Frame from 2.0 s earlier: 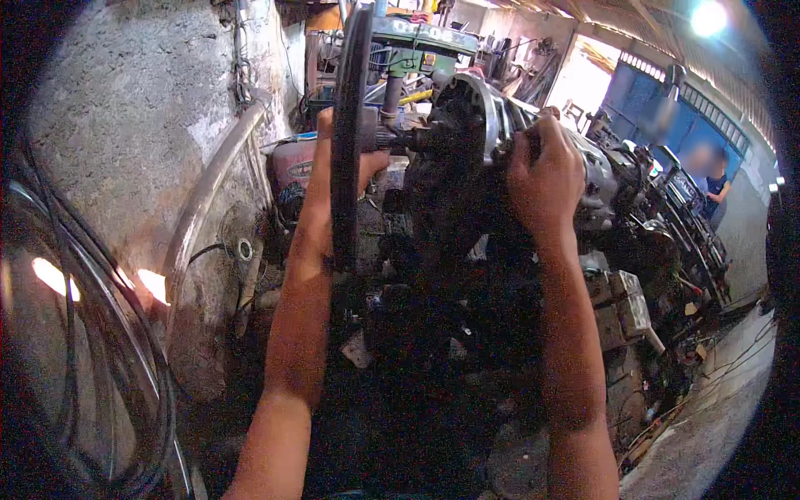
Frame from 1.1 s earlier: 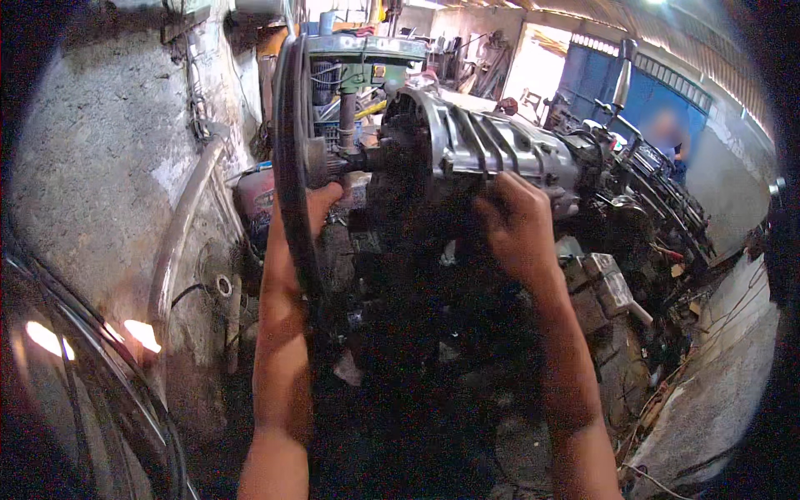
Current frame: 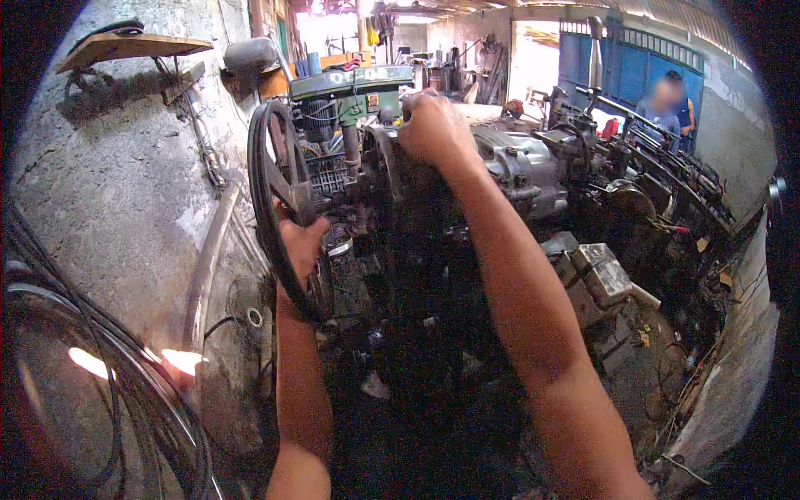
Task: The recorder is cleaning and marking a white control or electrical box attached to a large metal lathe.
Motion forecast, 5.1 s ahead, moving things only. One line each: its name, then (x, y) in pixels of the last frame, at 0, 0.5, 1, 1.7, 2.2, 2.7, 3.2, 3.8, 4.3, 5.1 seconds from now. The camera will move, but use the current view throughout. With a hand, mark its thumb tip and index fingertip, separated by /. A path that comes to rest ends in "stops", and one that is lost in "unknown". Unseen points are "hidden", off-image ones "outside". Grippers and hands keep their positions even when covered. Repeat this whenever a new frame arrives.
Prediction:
dirty brown rag: (408, 115) (419, 232) (404, 204) (418, 241) (412, 221) (398, 178) (443, 204) (505, 145) (526, 161) (574, 212)
left hand: (328, 220)/(299, 189) (328, 218)/(303, 195) (321, 217)/(294, 192) (324, 216)/(303, 192) (318, 218)/(298, 198) (317, 221)/(292, 197) (318, 214)/(294, 199) (318, 241)/(308, 224) (231, 215)/(215, 197) (483, 152)/(478, 144)
right hand: (414, 126)/(411, 114) (414, 225)/(422, 227) (392, 208)/(398, 204) (416, 230)/(421, 234) (419, 211)/(427, 216) (380, 182)/(405, 164) (416, 211)/(434, 191) (495, 154)/(509, 139) (515, 165)/(525, 161) (562, 210)/(572, 216)

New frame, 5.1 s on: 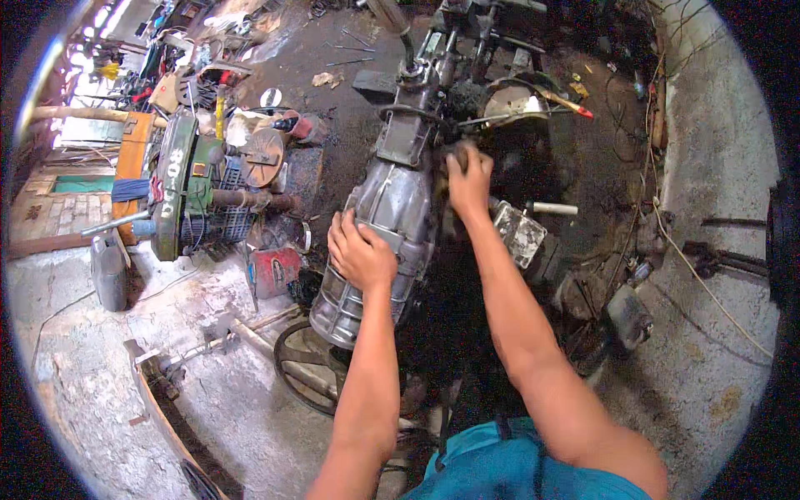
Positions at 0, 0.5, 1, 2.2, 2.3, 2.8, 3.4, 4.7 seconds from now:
dirty brown rag: (455, 162) (454, 244) (443, 275) (484, 228) (503, 260) (550, 292) (559, 272) (537, 231)
right hand: (444, 175)/(454, 165) (448, 215)/(454, 203) (437, 238)/(441, 222) (488, 229)/(487, 208) (507, 269)/(505, 249) (559, 248)/(552, 252) (564, 230)/(564, 227) (530, 238)/(528, 223)

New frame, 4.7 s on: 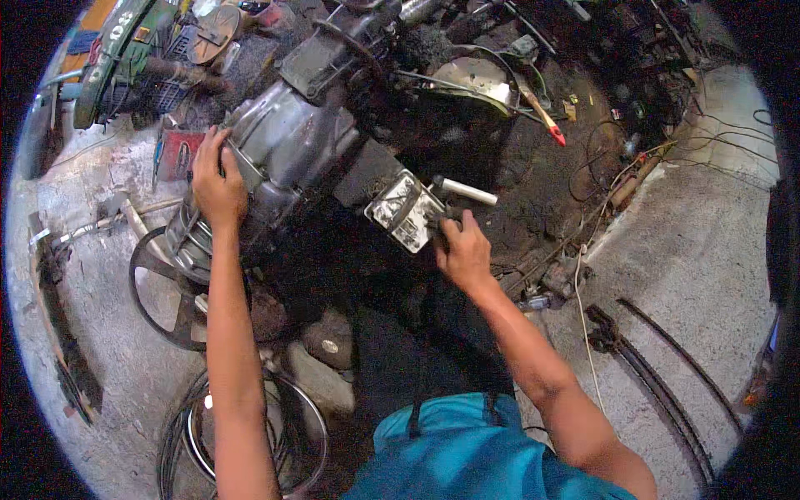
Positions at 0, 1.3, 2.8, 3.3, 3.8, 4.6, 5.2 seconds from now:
dirty brown rag: (442, 229) (553, 205) (462, 296) (469, 299) (464, 320) (457, 277) (450, 286)
wooden paintbrush with red tip: (538, 110) (558, 144) (452, 228) (458, 216) (444, 251) (431, 192) (421, 218)
left hand: (222, 150)/(223, 131) (258, 156)/(244, 139) (400, 236)/(366, 194) (400, 234)/(367, 192) (397, 236)/(363, 193) (391, 238)/(371, 190) (383, 241)/(368, 195)
right hand: (431, 232)/(436, 216) (567, 177)/(568, 157) (470, 258)/(464, 229) (473, 254)/(470, 225) (462, 269)/(458, 247) (451, 225)/(446, 204) (444, 234)/(435, 213)

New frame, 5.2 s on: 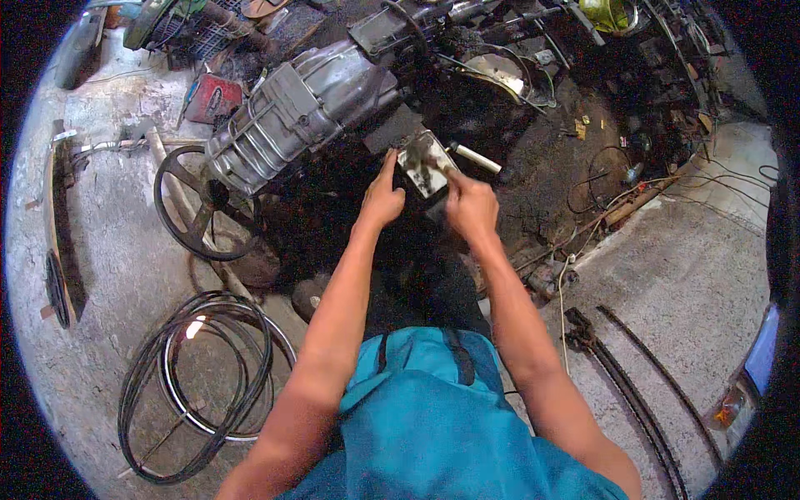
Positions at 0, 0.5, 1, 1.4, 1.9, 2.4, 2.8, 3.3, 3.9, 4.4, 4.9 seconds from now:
dirty brown rag: (450, 231) (460, 245) (466, 240) (452, 224) (446, 244) (448, 234) (448, 251) (441, 235) (457, 244) (436, 240) (438, 213)
wooden paintbrush with red tip: (436, 166) (457, 173) (449, 156) (449, 147) (432, 172) (431, 153) (426, 182) (424, 164) (445, 167) (428, 174) (436, 144)
left hand: (398, 188)/(392, 148) (395, 191)/(390, 150) (406, 198)/(410, 156) (408, 197)/(414, 158) (410, 203)/(412, 163) (403, 209)/(406, 170) (394, 213)/(383, 177) (413, 206)/(395, 186) (401, 156)/(392, 145) (388, 145)/(388, 145) (391, 145)/(390, 148)
right hand: (452, 184)/(448, 167) (464, 194)/(461, 175) (465, 184)/(463, 166) (455, 178)/(452, 157) (447, 189)/(445, 168) (443, 183)/(436, 161) (446, 209)/(438, 188) (445, 198)/(440, 181) (457, 194)/(453, 178) (445, 196)/(442, 174) (448, 182)/(444, 160)

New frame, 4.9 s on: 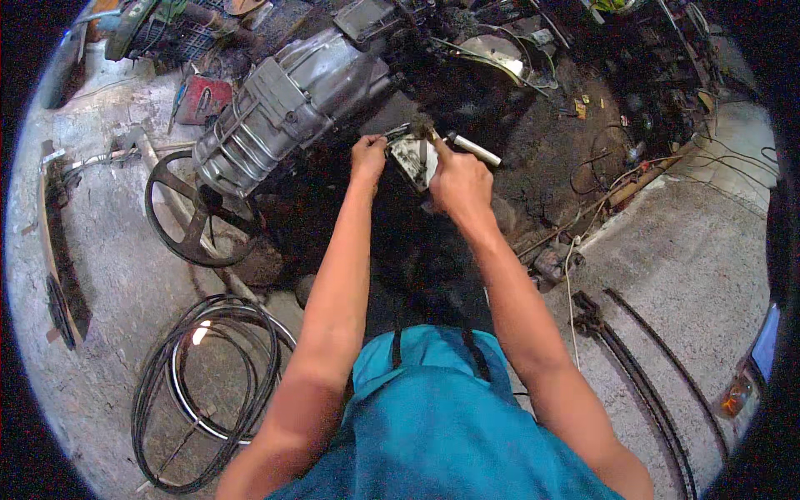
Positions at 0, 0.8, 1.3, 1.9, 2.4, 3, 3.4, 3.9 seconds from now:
dirty brown rag: (436, 206) (441, 239) (445, 219) (437, 221) (434, 230) (375, 228) (378, 231) (404, 273)
wooden paintbrush with red tip: (430, 135) (423, 163) (425, 139) (428, 153) (457, 163) (402, 164) (407, 164) (421, 202)
right hand: (445, 174)/(440, 150) (441, 189)/(435, 168) (442, 175)/(436, 151) (442, 186)/(437, 161) (449, 192)/(454, 172) (401, 203)/(408, 176) (406, 203)/(413, 177) (418, 233)/(421, 208)

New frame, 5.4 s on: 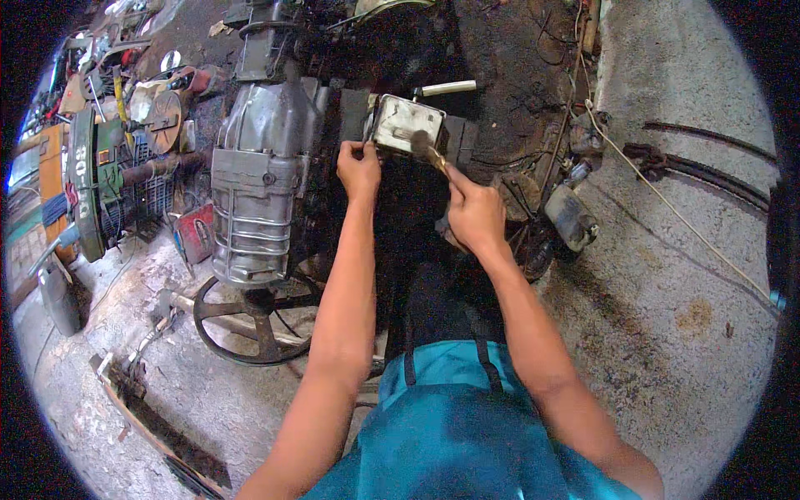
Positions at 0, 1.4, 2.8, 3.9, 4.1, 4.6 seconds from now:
dirty brown rag: (449, 230) (480, 199) (454, 175) (473, 13) (463, 23) (497, 101)
wooden paintbrush with red tip: (434, 156) (425, 121) (437, 105) outside outside outside
left hand: (371, 140)/(365, 147) (369, 144)/(362, 149) (373, 166)/(365, 159) (467, 107)/(454, 98) (460, 107)/(447, 99) (495, 114)/(463, 94)
right hand: (457, 181)/(452, 165) (450, 145)/(434, 128) (454, 132)/(447, 115) outside outside (510, 57)/(499, 61)

